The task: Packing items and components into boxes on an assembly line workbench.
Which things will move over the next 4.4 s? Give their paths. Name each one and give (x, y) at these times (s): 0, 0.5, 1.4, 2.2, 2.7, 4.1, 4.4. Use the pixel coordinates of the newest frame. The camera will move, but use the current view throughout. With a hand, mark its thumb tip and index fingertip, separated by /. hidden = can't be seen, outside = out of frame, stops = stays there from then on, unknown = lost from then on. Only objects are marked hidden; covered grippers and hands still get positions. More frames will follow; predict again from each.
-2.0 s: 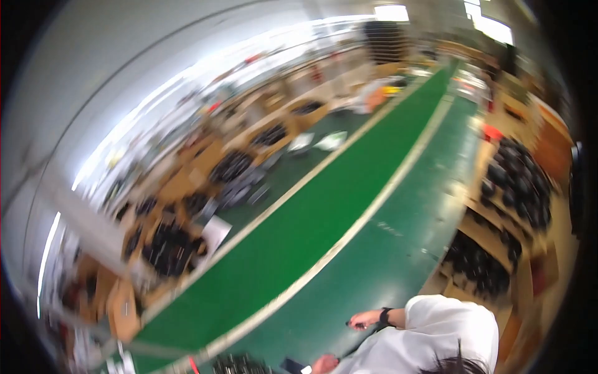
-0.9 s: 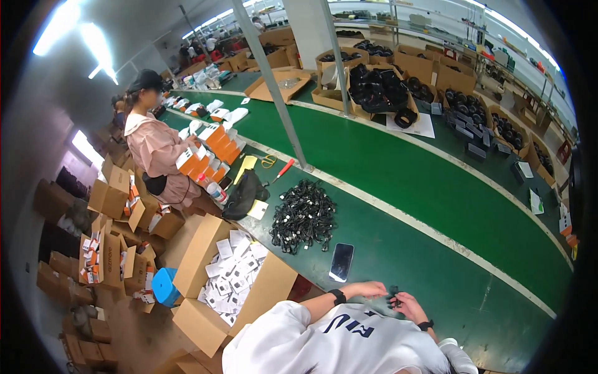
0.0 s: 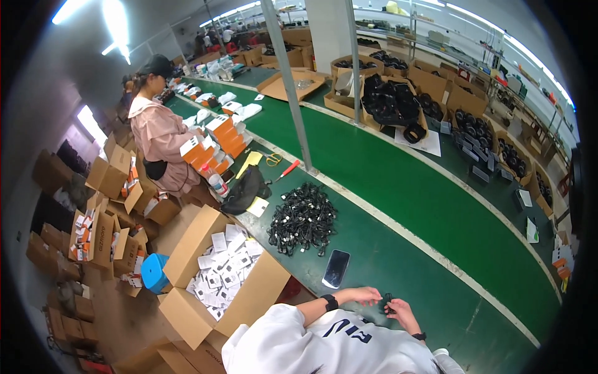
coiled black cable: (388, 302) (383, 302) (390, 308) (400, 304) (391, 305) (423, 316) (423, 316)
orange and white product box: hidden hidden (257, 115) (257, 115) (257, 115) (257, 115) (280, 101)
left hand: (381, 298)/(378, 301) (379, 298)/(377, 302) (369, 298)/(365, 300) (362, 290)/(361, 291) (363, 289)/(364, 294) (277, 137)/(268, 136) (295, 116)/(284, 113)
right hand: (389, 303)/(389, 303) (385, 304)/(386, 303) (390, 307)/(392, 306) (400, 306)/(403, 306) (391, 304)/(393, 305) (389, 284)/(391, 284) (292, 125)/(287, 122)

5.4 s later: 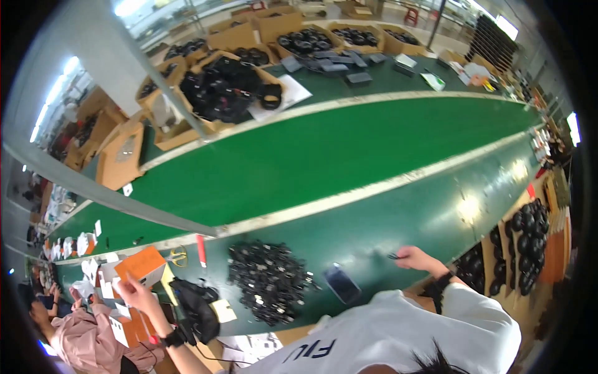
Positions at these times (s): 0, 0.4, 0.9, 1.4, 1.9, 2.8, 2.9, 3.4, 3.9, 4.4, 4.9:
coiled black cable: (394, 256) (392, 241) (427, 235) (402, 237) (399, 232) (404, 233) (397, 231) (398, 230) hidden hidden hidden
orange and white product box: (140, 268) (380, 260) (441, 244) (449, 241) (444, 241) (440, 241) (440, 240) stops
left hand: (129, 273)/(134, 281) (345, 251)/(341, 255) (432, 254)/(433, 249) (413, 249)/(414, 234) (414, 246)/(414, 244) (416, 242)/(416, 242) (414, 244)/(415, 241) (417, 240)/(416, 238) (419, 246)/(421, 238) (422, 246)/(421, 241) (416, 247)/(420, 240)
right hand: (398, 263)/(402, 263) (406, 250)/(407, 250) (437, 242)/(437, 240) (430, 245)/(429, 238) (427, 240)/(423, 235) (427, 239)/(424, 237) (427, 238)/(423, 238) (425, 234)/(422, 234) (425, 241)/(426, 230) (421, 241)/(427, 222) (425, 245)/(424, 238)

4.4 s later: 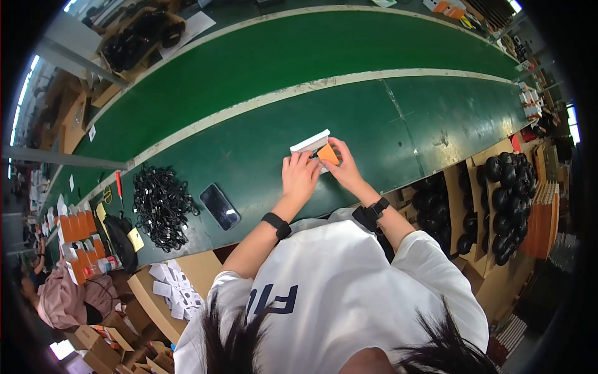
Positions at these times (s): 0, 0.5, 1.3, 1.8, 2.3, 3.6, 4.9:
orange and white product box: (314, 152) (314, 152) (320, 165) (315, 164) (314, 136) (332, 42) (332, 42)
coiled black cable: hidden hidden hidden hidden (83, 188) (83, 188) (94, 179)
left hand: (319, 169)/(317, 163) (313, 170)/(316, 161) (314, 182)/(312, 165) (313, 187)/(317, 170) (282, 179)/(276, 166) (115, 195)/(112, 195) (100, 183)/(97, 185)
right hand: (323, 163)/(329, 138) (326, 169)/(324, 158) (331, 173)/(325, 154) (333, 174)/(325, 162) (332, 141)/(321, 114) (260, 133)/(254, 127) (127, 132)/(121, 125)

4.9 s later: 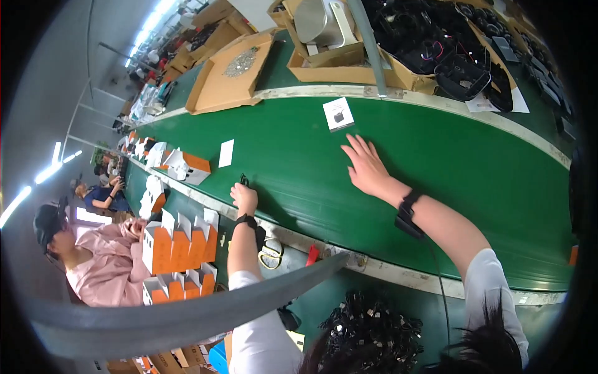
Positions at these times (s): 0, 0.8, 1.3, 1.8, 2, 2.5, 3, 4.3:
coiled black cable: (244, 181) (235, 165) (234, 155) (230, 164) (205, 222) outside outside outside
white instruction leaflet: (338, 114) (348, 148) (358, 151) (366, 163) (387, 182) outside outside hidden
white instruction leaflet: (226, 153) (236, 149) (238, 143) (232, 143) (211, 177) outside outside hidden
left hand: (250, 187)/(243, 186) (246, 158)/(224, 164) (243, 152)/(234, 160) (243, 155)/(242, 163) (235, 196)/(237, 197) outside outside outside
right hand: (354, 169)/(347, 148) (349, 172)/(351, 153) (361, 175)/(362, 157) (376, 173)/(373, 157) (401, 180)/(398, 172) outside outside outside

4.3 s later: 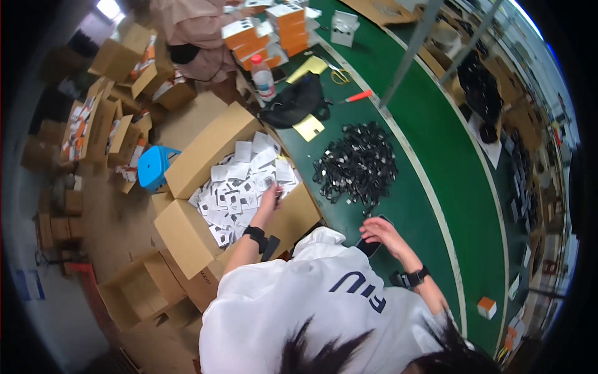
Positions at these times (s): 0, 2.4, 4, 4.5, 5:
coiled black cable: (272, 187) hidden (449, 229) (443, 220) (434, 234)
orange and white product box: (344, 29) (344, 29) (356, 53) (377, 66) (441, 192)

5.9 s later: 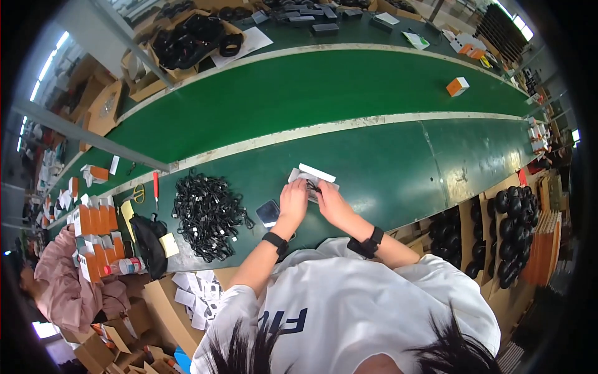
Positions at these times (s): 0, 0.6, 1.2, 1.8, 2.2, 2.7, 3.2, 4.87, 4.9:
coiled black cable: (313, 187) (317, 174) (315, 173) (307, 177) (314, 180) (311, 181) (309, 177) hidden hidden
left hand: (305, 193)/(304, 180) (311, 189)/(309, 183) (309, 184)/(311, 179) (309, 194)/(309, 178) (310, 194)/(312, 178) (308, 196)/(319, 181) (305, 201)/(308, 186) (314, 197)/(320, 183) (313, 197)/(320, 183)
right hand: (319, 195)/(319, 189) (321, 180)/(323, 176) (321, 179)/(322, 176) (322, 188)/(318, 184) (330, 193)/(334, 182) (331, 193)/(332, 183) (324, 197)/(325, 190) (331, 197)/(328, 188) (331, 198)/(327, 189)

